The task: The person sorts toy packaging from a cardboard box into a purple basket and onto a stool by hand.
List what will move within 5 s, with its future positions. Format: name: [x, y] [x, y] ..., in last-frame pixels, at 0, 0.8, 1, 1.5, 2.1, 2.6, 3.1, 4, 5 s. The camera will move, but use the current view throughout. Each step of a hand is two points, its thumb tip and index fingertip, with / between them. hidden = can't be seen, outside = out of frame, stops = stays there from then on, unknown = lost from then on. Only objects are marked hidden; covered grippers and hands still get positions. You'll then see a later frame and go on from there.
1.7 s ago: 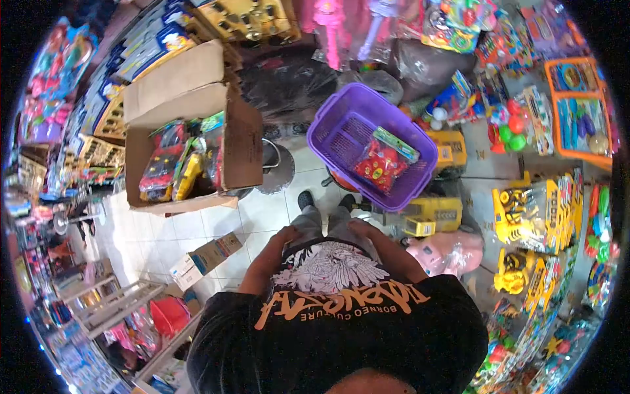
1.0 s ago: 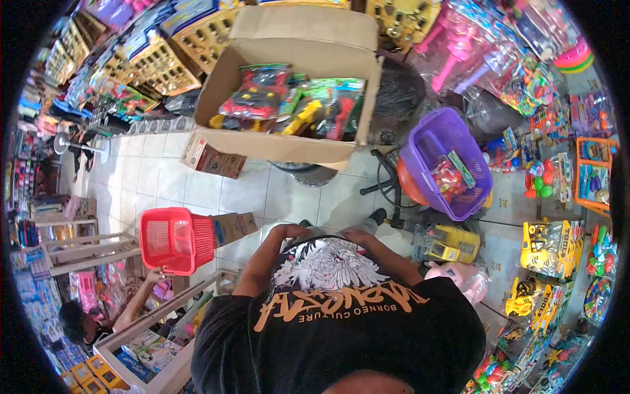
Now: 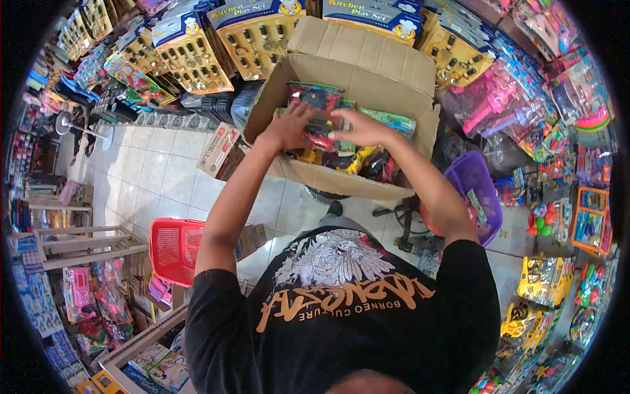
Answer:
red toy frog in plastic bag: [316, 118] [305, 91] [300, 85] [295, 86] [291, 88] [324, 108] [322, 108] hidden [451, 261]
yellow toy frog in plastic bag: [363, 160] [363, 160] [363, 160] [363, 160] [350, 150] [362, 131] [341, 123] [429, 221] [454, 292]
left hand: [312, 145]/[318, 110] [285, 95]/[283, 91] [270, 81]/[275, 73] [276, 87]/[278, 74] [270, 86]/[273, 80] [304, 98]/[315, 92] [308, 117]/[326, 106] [392, 193]/[416, 201] [461, 268]/[459, 267]
right hand: [333, 137]/[334, 115] [338, 93]/[334, 62] [327, 92]/[354, 58] [329, 104]/[348, 72] [372, 155]/[359, 140] [369, 120]/[358, 106] [322, 97]/[308, 76] [443, 252]/[469, 235] [461, 313]/[459, 298]

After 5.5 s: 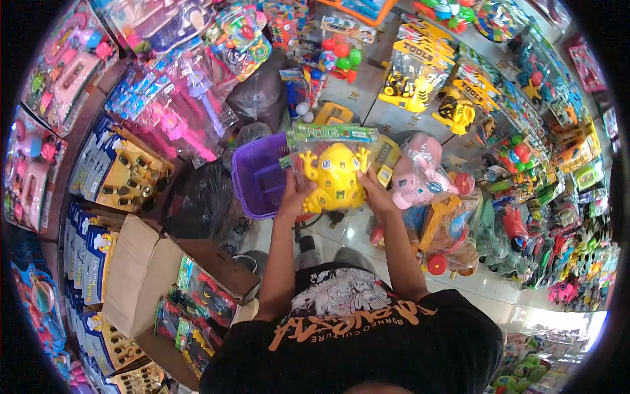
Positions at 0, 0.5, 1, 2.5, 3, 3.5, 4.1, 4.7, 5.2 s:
yellow toy frog in plastic bag: [334, 175] [287, 175] [275, 184] [272, 186] stops
left hand: [314, 182]/[301, 162] [282, 177]/[266, 167] [267, 187]/[255, 179] [270, 186]/[256, 187] [281, 191]/[264, 169] [279, 193]/[262, 170] [280, 188]/[258, 173] [314, 240]/[312, 246] [326, 290]/[320, 288]
right hand: [360, 171]/[357, 160] [303, 165]/[302, 162] [293, 166]/[295, 163] [305, 176]/[307, 160] [312, 179]/[313, 160] [310, 178]/[311, 158] [312, 175]/[314, 159] [342, 261]/[343, 257] [359, 293]/[354, 296]

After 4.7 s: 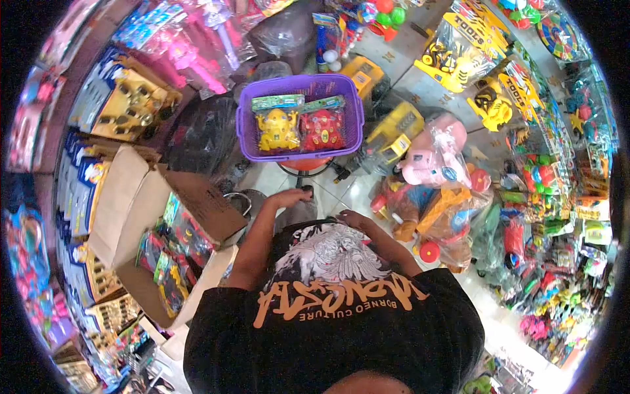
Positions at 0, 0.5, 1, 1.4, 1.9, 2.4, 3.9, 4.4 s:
yellow toy frog in plastic bag: hidden hidden [172, 288] [172, 288] [172, 288] [175, 286] [154, 283] [152, 292]
left hand: [310, 194]/[307, 200] [312, 248]/[307, 243] [305, 289]/[301, 278] [294, 304]/[294, 292] [244, 314]/[246, 307] [167, 313]/[162, 305] [141, 300]/[141, 295] [145, 320]/[139, 310]
right hand: [334, 222]/[337, 218] [345, 259]/[339, 260] [341, 270]/[341, 267] [320, 276]/[320, 273] [248, 298]/[249, 295] [153, 293]/[156, 280] [125, 294]/[131, 279] [149, 253]/[157, 228]

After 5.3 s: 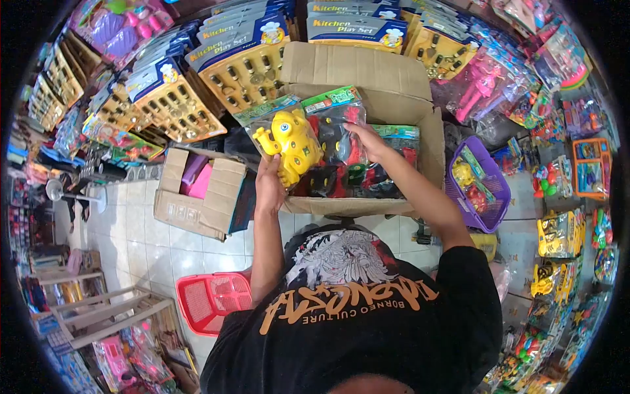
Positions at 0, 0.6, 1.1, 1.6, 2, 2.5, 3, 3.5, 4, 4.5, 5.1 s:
yellow toy frog in plastic bag: [291, 144] [310, 141] [329, 158] [412, 203] [437, 254] [466, 255] [496, 229] hidden hidden hidden hidden
red toy frog in plastic bag: [336, 133] [349, 144] [380, 178] [458, 253] [460, 295] [476, 294] [505, 253] [499, 206] [480, 204] stops
left hand: [277, 155]/[281, 143] [296, 149]/[303, 136] [312, 161]/[328, 150] [428, 229]/[431, 206] [458, 274]/[461, 264] [481, 261]/[479, 257] [501, 236]/[501, 231] [492, 184]/[489, 185] [483, 198]/[473, 183] [486, 202]/[482, 188] [485, 203]/[484, 184]
right hand: [345, 126]/[342, 127] [363, 160]/[375, 139] [383, 188]/[428, 151] [471, 271]/[492, 249] [471, 308]/[480, 299] [486, 306]/[488, 304] [514, 264]/[517, 270] [515, 213]/[520, 216] [499, 205]/[501, 206] [493, 210]/[503, 209] [481, 215]/[492, 212]

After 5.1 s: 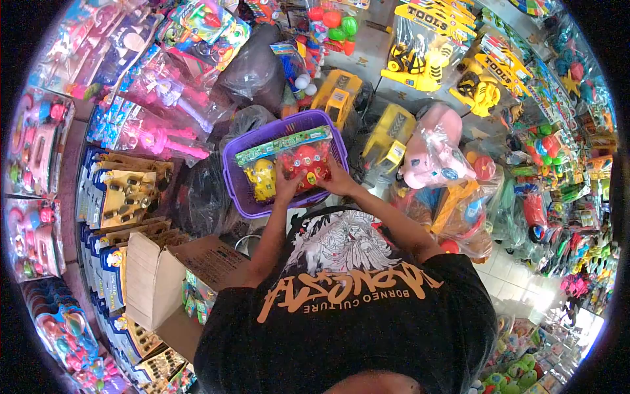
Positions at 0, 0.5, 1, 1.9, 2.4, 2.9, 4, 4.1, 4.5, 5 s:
red toy frog in plastic bag: hidden hidden hidden hidden hidden [214, 262] [233, 257] [236, 247] [236, 244] [206, 259]
left hand: [304, 169]/[283, 156] [310, 169]/[283, 156] [303, 179]/[276, 167] [315, 267]/[308, 263] [316, 311]/[314, 310] [312, 325]/[310, 320] [193, 328]/[196, 312] [210, 309]/[201, 295] [207, 302]/[205, 288] [178, 332]/[176, 318]
right hand: [317, 181]/[327, 154] [317, 177]/[326, 147] [330, 178]/[334, 164] [360, 268]/[361, 264] [374, 277]/[369, 273] [334, 276]/[337, 269] [206, 315]/[197, 289] [209, 311]/[200, 282] [220, 296]/[204, 275] [190, 327]/[169, 311]

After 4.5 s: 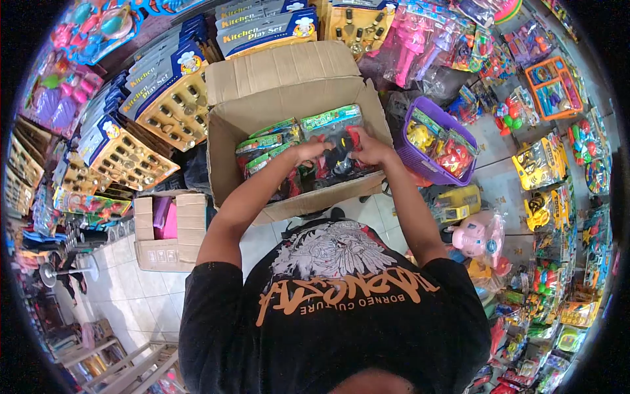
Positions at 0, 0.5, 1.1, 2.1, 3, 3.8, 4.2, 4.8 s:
red toy frog in plastic bag: [340, 153] [327, 130] [230, 150] [223, 166] [344, 142] [396, 178] [430, 171] [411, 149]
red toy frog in plastic bag: [285, 184] [285, 184] [278, 184] [290, 143] [445, 184] [483, 211] [488, 180] [467, 147]
left hand: [336, 147]/[320, 142] [300, 127]/[278, 125] [213, 178]/[200, 164] [204, 198]/[191, 188] [391, 192]/[375, 162] [431, 194]/[437, 189] [457, 169]/[453, 153] [428, 126]/[425, 126]
right hand: [349, 157]/[352, 130] [346, 134]/[348, 101] [286, 173]/[294, 155] [318, 135]/[317, 119] [470, 197]/[473, 183] [480, 227]/[486, 217] [486, 197]/[491, 179] [467, 150]/[454, 146]

